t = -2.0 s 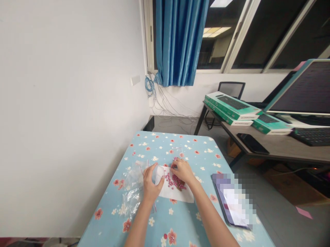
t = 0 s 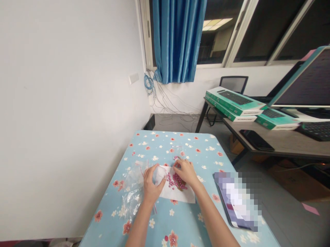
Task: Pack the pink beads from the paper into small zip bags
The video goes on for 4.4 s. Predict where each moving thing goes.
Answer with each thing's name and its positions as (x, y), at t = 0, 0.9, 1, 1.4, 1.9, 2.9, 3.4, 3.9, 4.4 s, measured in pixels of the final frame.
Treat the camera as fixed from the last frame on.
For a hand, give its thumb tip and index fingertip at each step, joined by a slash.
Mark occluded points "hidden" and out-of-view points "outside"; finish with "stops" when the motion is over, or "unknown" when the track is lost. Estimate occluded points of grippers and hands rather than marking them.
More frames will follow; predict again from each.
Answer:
right hand: (175, 167)/(175, 168) (170, 165)/(169, 165) (174, 165)/(173, 164) (179, 170)/(176, 169) (180, 171)/(174, 172) (163, 170)/(162, 172) (176, 166)/(174, 163) (179, 172)/(175, 172) (177, 173)/(176, 174)

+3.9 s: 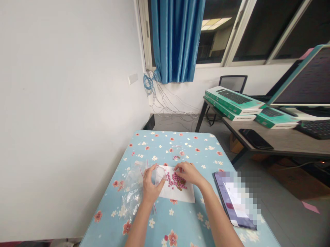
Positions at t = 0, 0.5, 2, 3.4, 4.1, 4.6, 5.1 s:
right hand: (178, 172)/(175, 171) (176, 173)/(176, 174) (163, 172)/(163, 172) (167, 166)/(166, 167) (161, 169)/(160, 167) unknown

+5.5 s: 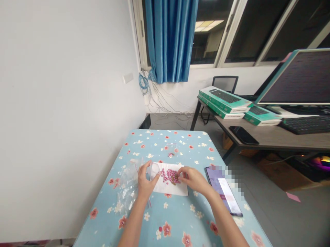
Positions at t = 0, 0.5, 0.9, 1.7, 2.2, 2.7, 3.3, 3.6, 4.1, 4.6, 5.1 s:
small clear zip bag: (154, 170) (153, 170) (153, 170) (153, 171) (161, 170) (168, 165) (165, 170) stops
left hand: (158, 171)/(150, 161) (158, 172)/(151, 161) (158, 171)/(151, 160) (156, 172)/(152, 161) (156, 165)/(156, 162) (162, 157)/(162, 160) (162, 162)/(162, 163) (162, 161)/(162, 165) (163, 165)/(161, 165) (163, 164)/(154, 164) (164, 165)/(157, 164)
right hand: (180, 177)/(178, 176) (176, 183)/(176, 184) (173, 179)/(174, 182) (157, 171)/(157, 169) (166, 163)/(163, 160) (173, 157)/(173, 161) (168, 161)/(168, 164) (167, 162)/(168, 167) (167, 163)/(167, 167) (166, 165)/(167, 169) (166, 166)/(167, 170)

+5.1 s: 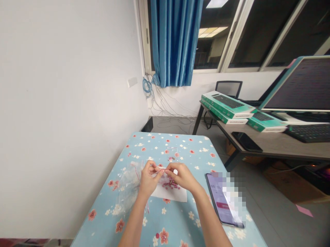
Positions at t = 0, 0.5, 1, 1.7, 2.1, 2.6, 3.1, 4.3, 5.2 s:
small clear zip bag: (164, 176) (167, 176) (170, 174) (169, 165) (172, 153) (174, 154) (173, 159) stops
small clear zip bag: hidden hidden hidden hidden hidden hidden hidden (141, 198) (150, 178)
left hand: (164, 169)/(157, 168) (163, 168)/(164, 162) (162, 169)/(163, 164) (164, 167)/(161, 164) (170, 153)/(167, 154) (171, 159)/(172, 157) (170, 163)/(171, 160) (141, 207)/(140, 185) (156, 184)/(152, 165)
right hand: (165, 170)/(167, 175) (170, 168)/(172, 174) (175, 167)/(177, 173) (175, 160)/(175, 160) (175, 157)/(176, 156) (178, 161)/(176, 158) (178, 166)/(176, 164) (148, 197)/(147, 195) (159, 177)/(157, 176)

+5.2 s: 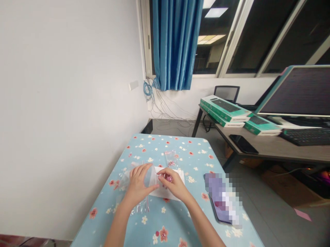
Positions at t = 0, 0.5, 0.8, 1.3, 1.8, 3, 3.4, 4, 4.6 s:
small clear zip bag: (151, 178) (160, 176) (159, 176) (162, 178) (161, 178) (160, 176) (159, 177) (158, 177) (157, 179)
left hand: (156, 184)/(153, 165) (164, 179)/(160, 163) (164, 180)/(159, 165) (169, 187)/(163, 167) (169, 186)/(162, 167) (167, 183)/(161, 167) (168, 183)/(163, 169) (160, 178)/(159, 167) (160, 179)/(158, 169)
right hand: (159, 176)/(157, 175) (166, 175)/(165, 174) (166, 174)/(164, 175) (167, 176)/(168, 180) (166, 179)/(165, 179) (166, 178)/(161, 180) (164, 178)/(162, 178) (159, 179)/(159, 176) (162, 179)/(160, 173)

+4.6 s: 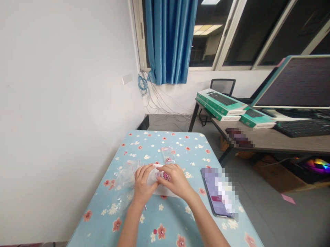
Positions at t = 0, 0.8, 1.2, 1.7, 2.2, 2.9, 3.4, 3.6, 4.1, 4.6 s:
small clear zip bag: (153, 176) (151, 171) (153, 173) (154, 174) (146, 171) (149, 171) (151, 172) (154, 172) (155, 173) (151, 172)
left hand: (157, 176)/(155, 167) (156, 174)/(150, 163) (158, 175)/(153, 165) (158, 176)/(154, 165) (153, 172)/(146, 163) (155, 172)/(148, 163) (158, 174)/(151, 164) stops
right hand: (159, 176)/(157, 170) (167, 185)/(164, 186) (165, 173)/(164, 175) (162, 171)/(160, 170) (164, 174)/(163, 174) (162, 170)/(159, 170) (163, 165)/(162, 165) (162, 163)/(161, 164) (161, 165)/(160, 164) (168, 170)/(166, 171)

